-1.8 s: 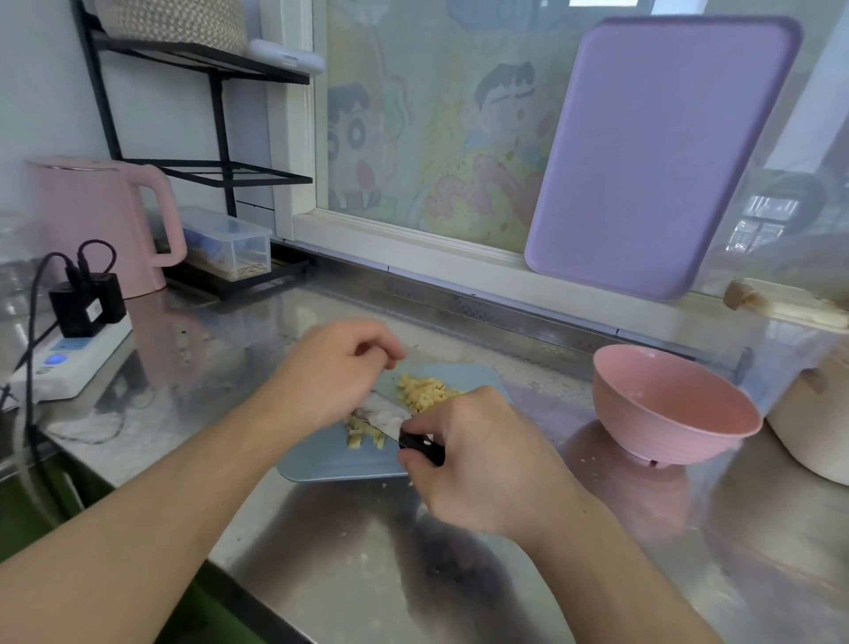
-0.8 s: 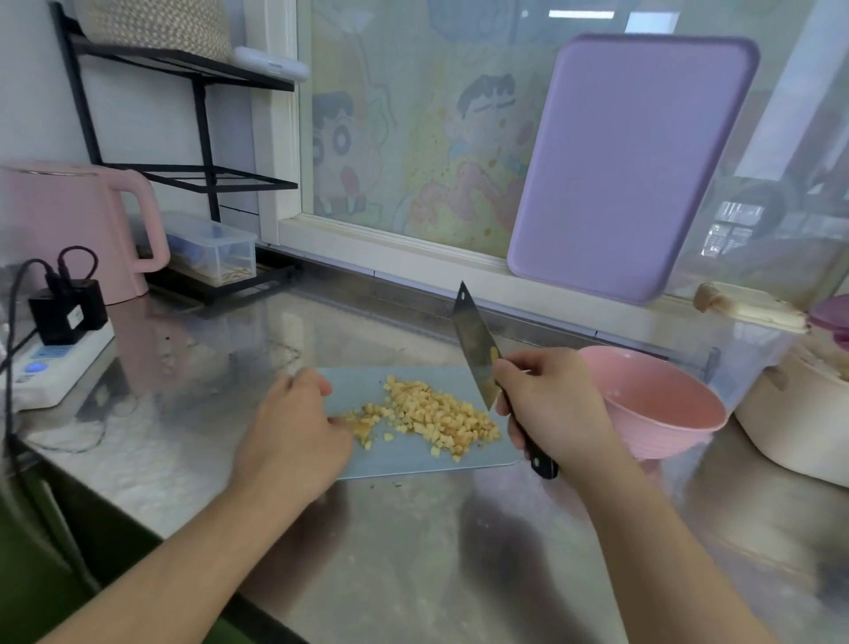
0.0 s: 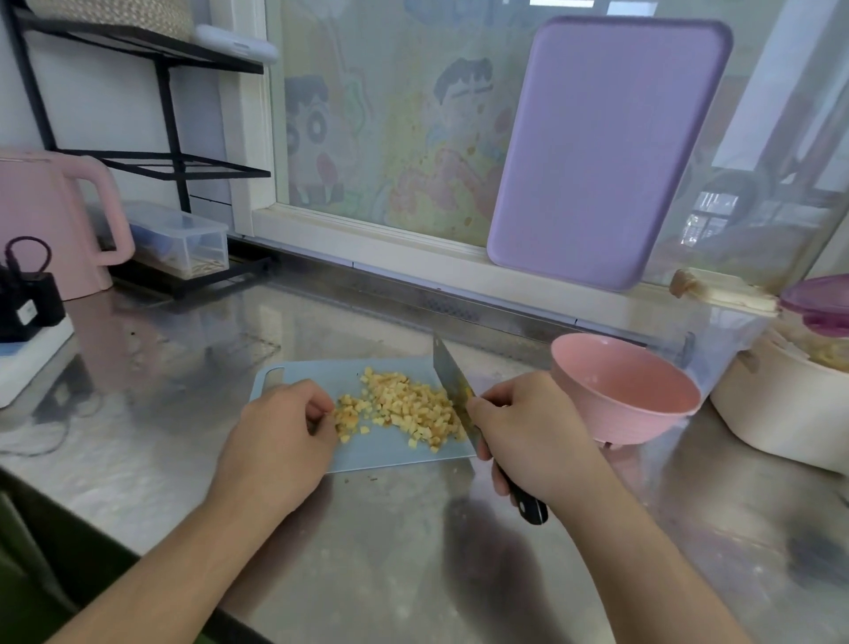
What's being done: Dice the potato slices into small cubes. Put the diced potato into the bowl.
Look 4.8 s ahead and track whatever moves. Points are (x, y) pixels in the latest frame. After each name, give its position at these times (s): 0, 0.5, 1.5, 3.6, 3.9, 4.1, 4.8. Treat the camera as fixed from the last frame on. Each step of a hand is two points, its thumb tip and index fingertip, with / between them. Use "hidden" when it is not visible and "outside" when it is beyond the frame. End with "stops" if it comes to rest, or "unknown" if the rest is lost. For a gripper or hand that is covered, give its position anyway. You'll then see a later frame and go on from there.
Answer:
cleaver with black handle: (470, 412) (497, 385) (620, 327) hidden hidden hidden (452, 446)
diced potato: (402, 408) (402, 408) (402, 408) (402, 408) (436, 411) (435, 407) (437, 384)
left hand: (322, 415)/(333, 411) (323, 404)/(336, 391) (533, 388)/(558, 354) (415, 380)/(423, 367) (417, 381)/(405, 361) (429, 384)/(410, 359) (447, 381)/(436, 340)
right hand: (489, 403)/(499, 443) (512, 379)/(501, 407) (642, 341)/(621, 357) unknown

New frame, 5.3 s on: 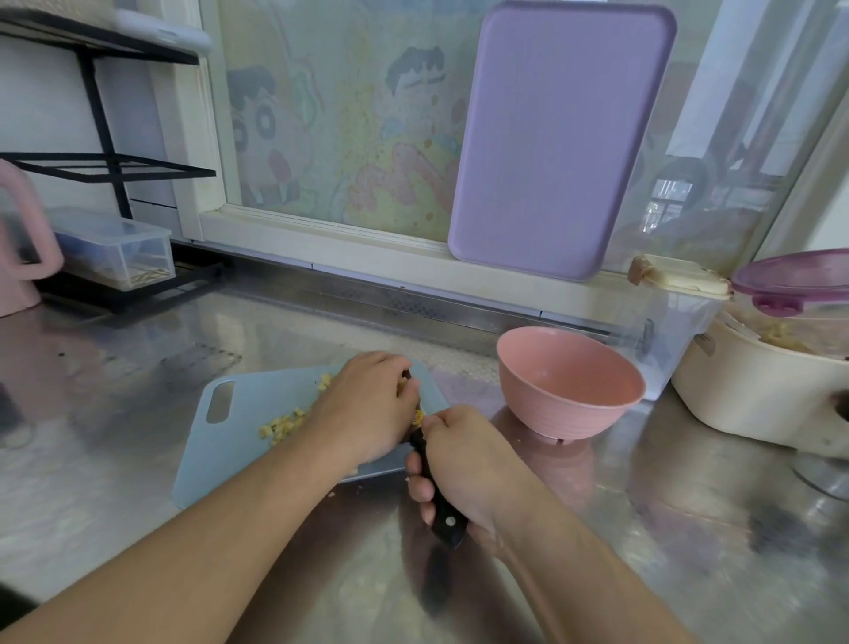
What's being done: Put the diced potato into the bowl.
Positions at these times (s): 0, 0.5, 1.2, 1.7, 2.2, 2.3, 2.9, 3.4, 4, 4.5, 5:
cleaver with black handle: (419, 445) (567, 356) (644, 385) (651, 381) (654, 381) (655, 380) (659, 376) (658, 375) (663, 371) (651, 369) (639, 368)
diced potato: hidden hidden (609, 340) (612, 343) (558, 395) stops
left hand: (412, 374)/(410, 369) (532, 288)/(518, 306) (588, 337)/(585, 354) (578, 337)/(580, 351) (562, 340)/(575, 348) (548, 339)/(574, 344) (548, 346)/(586, 337) (580, 330)/(601, 329) (574, 358)/(590, 366) (512, 304)/(527, 310) (459, 411)/(462, 420)
right hand: (430, 436)/(408, 438) (572, 349)/(550, 346) (652, 379)/(647, 389) (671, 379)/(657, 393) (679, 376)/(661, 388) (681, 374)/(662, 386) (686, 370)/(663, 381) (686, 372)/(663, 390) (693, 368)/(671, 381) (679, 370)/(663, 378) (665, 364)/(651, 382)

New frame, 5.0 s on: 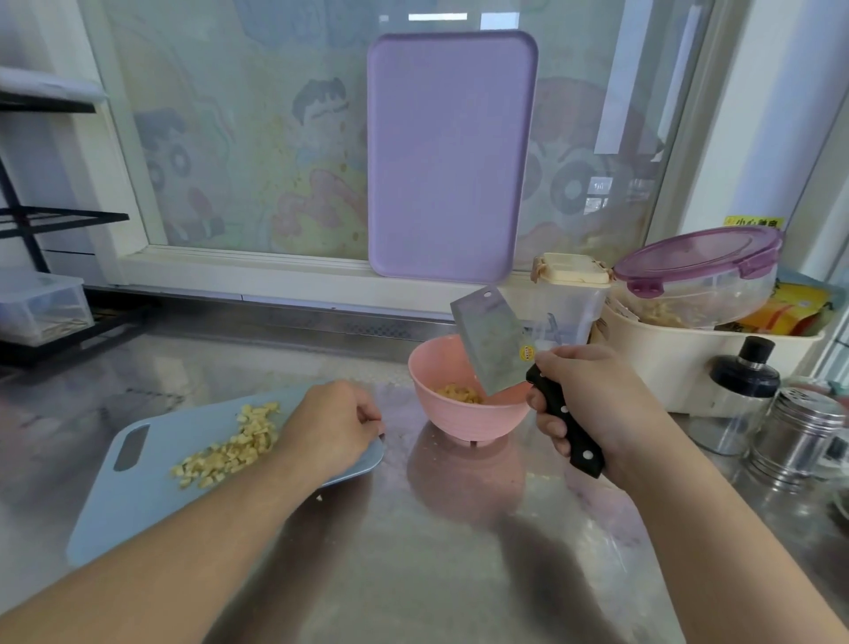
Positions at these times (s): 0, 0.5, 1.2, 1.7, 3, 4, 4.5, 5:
cleaver with black handle: (517, 361) (519, 358) (533, 351) (537, 352) (358, 436) (335, 457) (310, 467) (296, 470)
diced potato: (458, 394) (458, 394) (458, 394) (458, 394) (458, 394) (458, 394) (271, 443) (277, 438)
left hand: (377, 423)/(379, 432) (371, 401)/(376, 399) (476, 332)/(482, 360) (466, 353)/(472, 367) (241, 403)/(252, 381) (239, 409)/(263, 396) (278, 439)/(258, 394) (282, 432)/(267, 412)
right hand: (538, 355)/(528, 373) (541, 354)/(527, 372) (554, 352)/(541, 369) (561, 352)/(543, 366) (380, 432)/(397, 468) (356, 451)/(361, 483) (331, 461)/(335, 489) (314, 467)/(323, 494)

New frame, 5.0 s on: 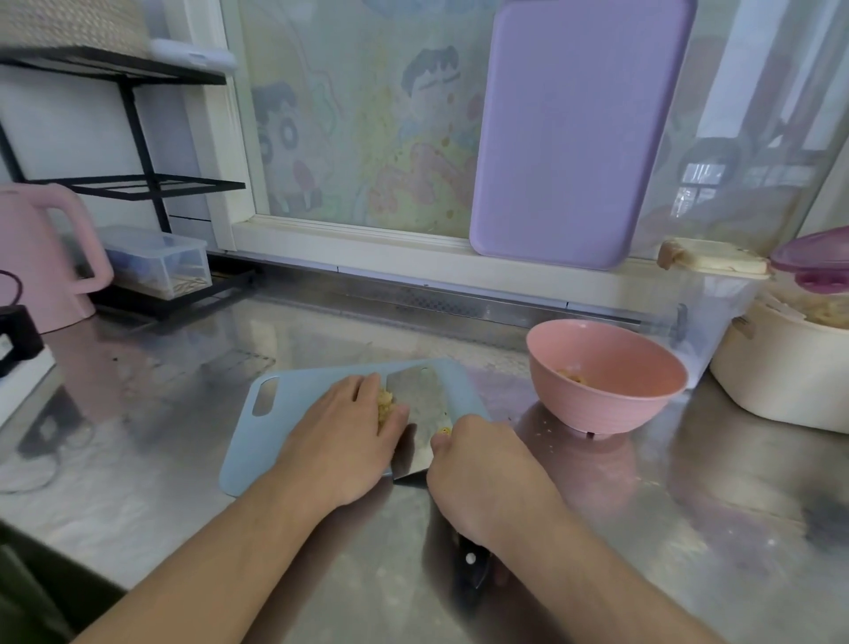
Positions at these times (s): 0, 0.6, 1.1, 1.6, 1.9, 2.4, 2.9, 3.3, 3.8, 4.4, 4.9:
cleaver with black handle: (424, 438) (416, 429) (425, 441) (433, 438) (458, 416) (657, 353) (672, 377) (678, 360) (672, 363) (677, 360) (675, 356)
diced potato: (385, 406) (574, 380) stops
left hand: (401, 400)/(381, 379) (402, 395)/(392, 391) (420, 383)/(418, 395) (427, 368)/(430, 377) (442, 339)/(445, 357) (614, 284)/(620, 303) (628, 327)/(628, 345) (602, 335)/(593, 356) (610, 337)/(660, 308) (582, 339)/(604, 343) (573, 336)/(573, 312)
right hand: (439, 437)/(454, 465) (421, 441)/(438, 468) (433, 436)/(432, 462) (440, 411)/(438, 444) (469, 385)/(470, 427) (668, 328)/(666, 376) (690, 364)/(691, 405) (708, 354)/(722, 396) (701, 352)/(712, 396) (706, 352)/(708, 393) (704, 350)/(704, 392)

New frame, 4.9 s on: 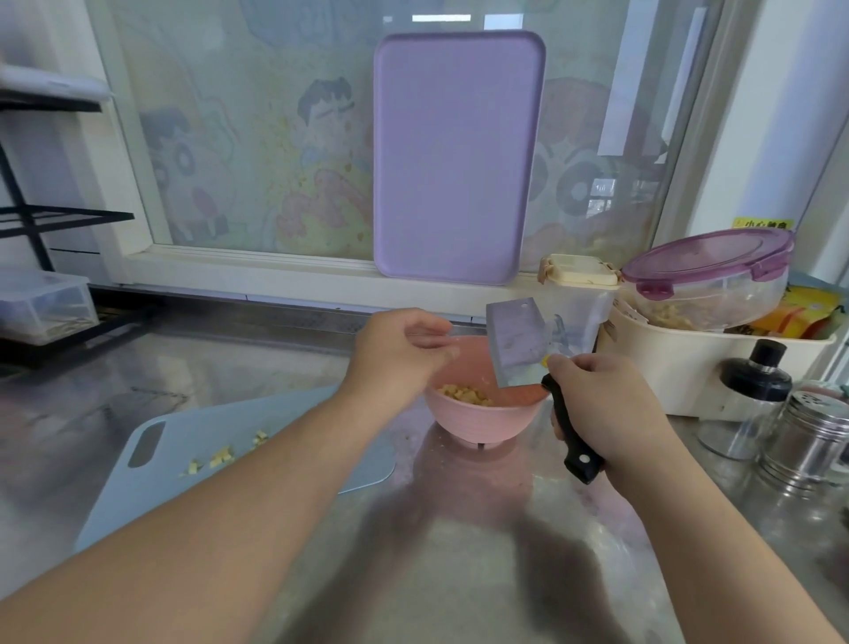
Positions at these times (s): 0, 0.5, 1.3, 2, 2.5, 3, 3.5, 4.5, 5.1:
cleaver with black handle: (536, 367) (375, 432) (298, 470) (290, 477) (286, 479) (282, 483) (286, 485) (276, 485) (273, 487)
diced potato: (466, 394) (466, 394) (466, 394) (466, 394) (466, 394) (466, 394) (265, 464) (279, 466) (284, 467)
left hand: (451, 355)/(449, 332) (216, 416)/(249, 392) (196, 452)/(216, 432) (208, 454)/(214, 458) (221, 456)/(238, 457) (220, 453)/(236, 453) (210, 494)/(236, 452) (240, 465)/(248, 461) (246, 486)/(253, 475)
right hand: (557, 359)/(562, 397) (379, 432)/(407, 460) (314, 463)/(341, 488) (307, 468)/(334, 496) (303, 469)/(332, 500) (299, 471)/(326, 504) (305, 472)/(333, 503) (295, 473)/(317, 508) (296, 473)/(321, 509)

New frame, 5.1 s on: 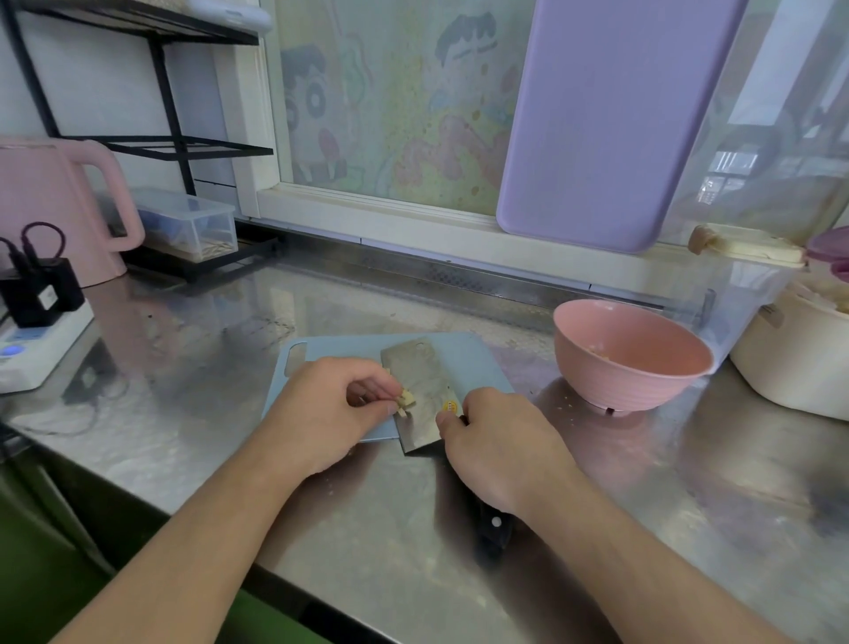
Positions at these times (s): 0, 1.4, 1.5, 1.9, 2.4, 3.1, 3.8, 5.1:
cleaver with black handle: (427, 412) (437, 406) (440, 404) (442, 403) (447, 401) (491, 361) (710, 345) (716, 344)
diced potato: (405, 401) (406, 380) (415, 379) (416, 381) (417, 375) (455, 323) (673, 314) (634, 361)
left hand: (394, 408)/(405, 398) (370, 364)/(379, 330) (357, 356)/(369, 331) (376, 360)/(380, 365) (407, 358)/(416, 350) (411, 295)/(418, 283) (661, 293)/(673, 288) (626, 332)/(651, 333)
right hand: (448, 403)/(471, 440) (450, 394)/(467, 432) (455, 393)/(472, 431) (458, 395)/(476, 434) (460, 392)/(475, 433) (500, 354)/(499, 393) (723, 341)/(757, 385) (733, 343)/(765, 390)

